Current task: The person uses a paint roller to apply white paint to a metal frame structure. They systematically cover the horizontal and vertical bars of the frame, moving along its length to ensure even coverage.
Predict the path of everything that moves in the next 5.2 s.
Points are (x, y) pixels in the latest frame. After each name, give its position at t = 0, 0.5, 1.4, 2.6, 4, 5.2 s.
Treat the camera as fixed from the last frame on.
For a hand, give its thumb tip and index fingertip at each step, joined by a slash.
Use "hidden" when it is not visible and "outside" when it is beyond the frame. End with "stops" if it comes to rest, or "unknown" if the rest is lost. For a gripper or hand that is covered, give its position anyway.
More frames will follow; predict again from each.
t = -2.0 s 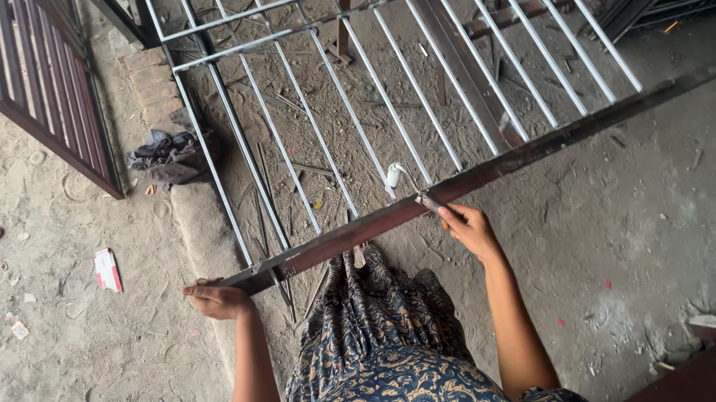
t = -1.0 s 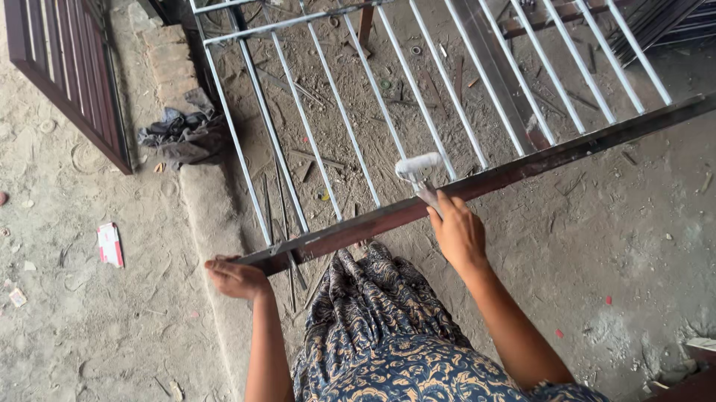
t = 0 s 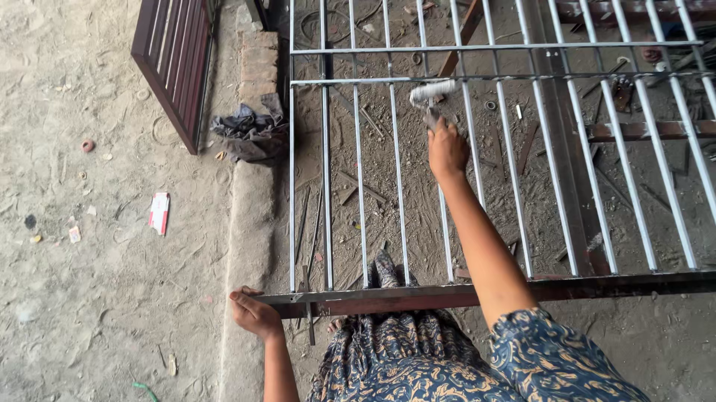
small paint roller: (433, 108) (456, 238) (480, 312) (466, 164) (491, 300) (464, 292)
metal grille frame with white bars: (475, 128) (480, 139) (487, 178) (511, 190) (495, 201) (517, 187)
left hand: (231, 295)/(255, 292) (224, 298)/(248, 296) (227, 313)/(253, 305) (241, 331)/(261, 323) (255, 325)/(276, 315) (251, 309)/(274, 301)
right hand: (431, 133)/(441, 120) (462, 263)/(472, 246) (503, 351)/(485, 342) (474, 186)/(478, 192) (506, 334)/(508, 330) (482, 326)/(474, 323)

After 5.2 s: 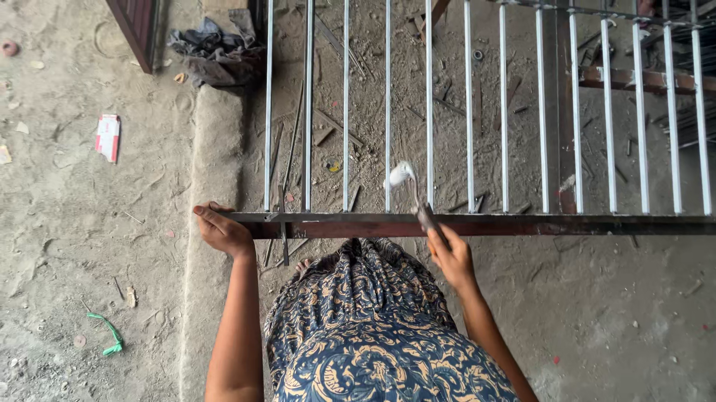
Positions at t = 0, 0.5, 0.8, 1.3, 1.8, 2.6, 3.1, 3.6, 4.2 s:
small paint roller: (417, 203) (402, 80) (398, 39) (394, 52) (405, 135) (418, 226) (399, 217) (384, 106) (374, 44)
metal grille frame with white bars: (475, 95) (472, 21) (462, 3) (457, 1) (473, 48) (469, 111) (465, 106) (463, 82) (450, 67)
left hand: (194, 210)/(222, 209) (200, 190)/(224, 192) (205, 190)/(228, 193) (197, 187)/(220, 191) (201, 200)/(225, 201) (204, 223)/(229, 222) (206, 219)/(230, 218) (206, 225)/(228, 223) (210, 229)/(230, 227)
right hand: (432, 233)/(425, 232) (414, 104)/(410, 113) (405, 56)/(405, 73) (402, 71)/(404, 83) (420, 163)/(419, 172) (434, 255)/(433, 244) (412, 259)/(414, 230) (389, 142)/(396, 118) (374, 78)/(376, 52)

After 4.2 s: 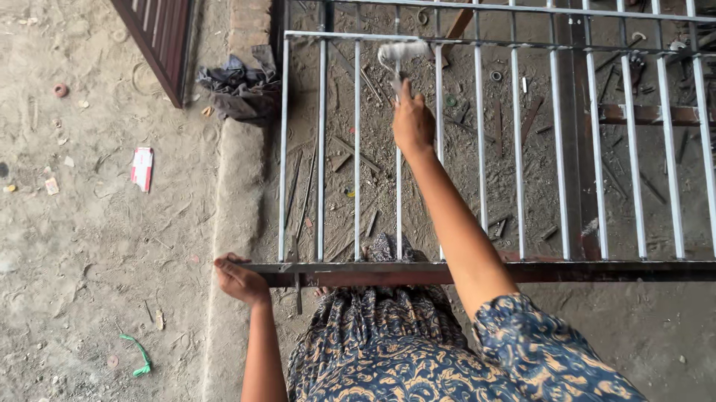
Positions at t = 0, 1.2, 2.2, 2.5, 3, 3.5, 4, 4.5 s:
small paint roller: (401, 67) (463, 235) (449, 228) (453, 223) (454, 182) (457, 148) (458, 150) (447, 133)
metal grille frame with white bars: (483, 112) (523, 135) stops
left hand: (216, 265)/(239, 260) (272, 202)/(258, 206) (288, 164)/(292, 151) (293, 164)/(292, 152) (294, 174)/(291, 163) (297, 195)/(291, 179) (294, 198)/(287, 186) (293, 203)/(283, 191)
right hand: (399, 103)/(403, 76) (481, 285)/(466, 272) (451, 269)/(461, 258) (460, 261)/(470, 251) (463, 218)/(469, 219) (466, 177)/(479, 174) (466, 184)/(471, 193) (455, 162)/(463, 166)

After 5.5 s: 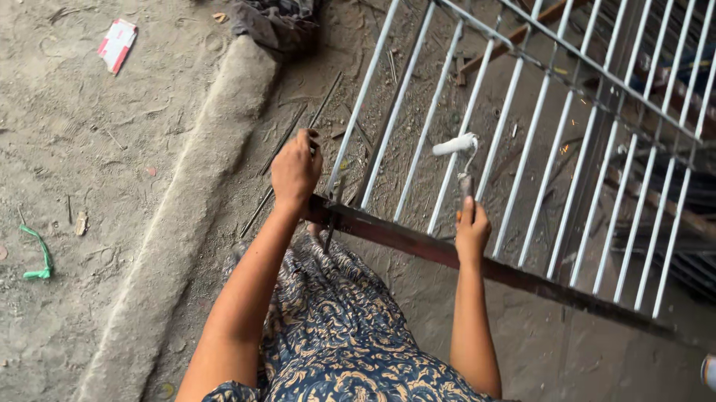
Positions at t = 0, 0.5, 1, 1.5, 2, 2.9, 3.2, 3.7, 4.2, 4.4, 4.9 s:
small paint roller: (463, 170) (438, 225) (437, 205) (424, 235) (444, 147) (439, 87) (439, 45) (444, 105) (446, 180) (443, 178) (464, 159)
left hand: (318, 148)/(311, 135) (315, 146)/(307, 131) (312, 156)/(304, 138) (314, 161)/(302, 144) (312, 155)/(305, 144) (314, 154)/(306, 146) (303, 159)/(295, 153) (309, 150)/(298, 141) (297, 153)/(282, 141) (297, 152)/(287, 142) (301, 137)/(294, 126)
right hand: (469, 200)/(460, 208) (452, 260)/(445, 257) (450, 235)/(452, 226) (444, 269)/(439, 258) (450, 174)/(442, 182) (439, 108)/(433, 122) (438, 66)/(435, 83) (452, 134)/(448, 138) (455, 207)/(452, 204) (456, 207)/(451, 199) (479, 209)/(468, 200)

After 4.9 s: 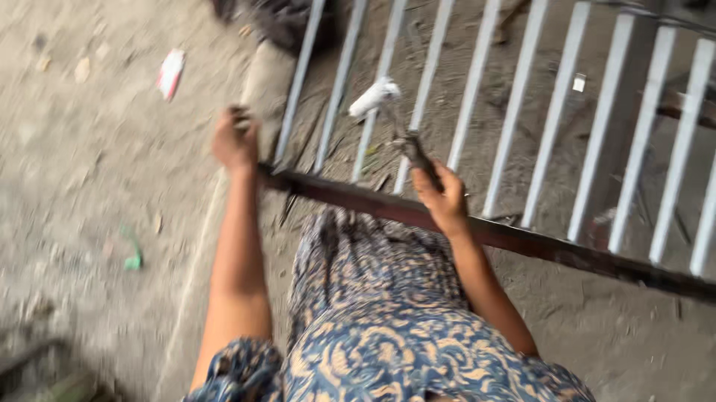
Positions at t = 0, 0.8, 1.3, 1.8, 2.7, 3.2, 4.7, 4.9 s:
small paint roller: (397, 125) (348, 144) (354, 168) (363, 75) (403, 26) (415, 2) (510, 132) (510, 129)
metal grille frame with white bars: (498, 112) (498, 112) (498, 112) (498, 112) (498, 112) (498, 112) (498, 112) (447, 65)
left hand: (254, 123)/(245, 113) (241, 109)/(245, 111) (258, 115)/(262, 118) (247, 116)/(248, 118) (234, 123)/(234, 123) (229, 124)/(227, 122) (187, 155)/(164, 152) (179, 165)/(172, 167)
right hand: (416, 178)/(413, 170) (358, 181)/(373, 168) (360, 209)/(377, 206) (371, 108)/(392, 108) (411, 55)/(435, 65) (425, 33)/(444, 43) (485, 205)/(446, 201) (481, 198)/(442, 194)

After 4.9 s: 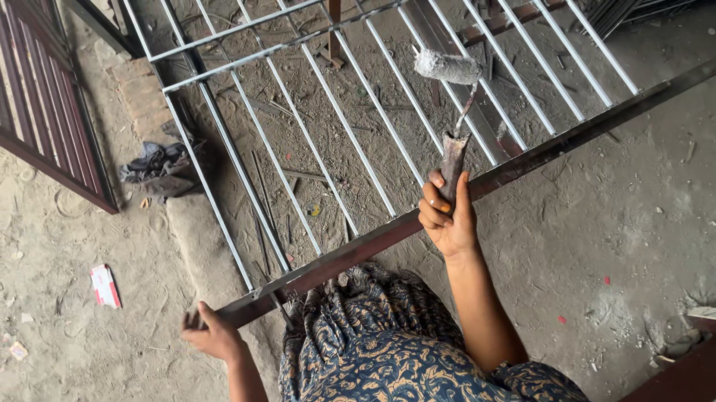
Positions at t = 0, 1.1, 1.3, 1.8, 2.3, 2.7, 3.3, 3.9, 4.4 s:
small paint roller: (456, 121) (329, 218) (309, 235) (289, 249) (289, 253) (273, 252) (253, 217) (241, 204) (224, 178)
metal grille frame with white bars: (369, 106) (380, 122) (365, 131) (354, 132) (351, 127) (353, 131) (351, 137) (346, 124) (343, 124)
left hand: (200, 302)/(191, 310) (155, 301)/(201, 295) (128, 303)/(176, 298) (133, 306)/(169, 305) (119, 300)/(160, 299) (119, 284)/(160, 288) (136, 276)/(130, 279) (138, 272)/(134, 277) (132, 282)/(133, 287)
right hand: (468, 174)/(440, 188) (365, 242)/(363, 249) (342, 259)/(349, 263) (322, 272)/(328, 271) (319, 274)/(327, 271) (304, 273)/(313, 269) (276, 240)/(285, 245) (263, 227)/(273, 230) (243, 197)/(253, 207)

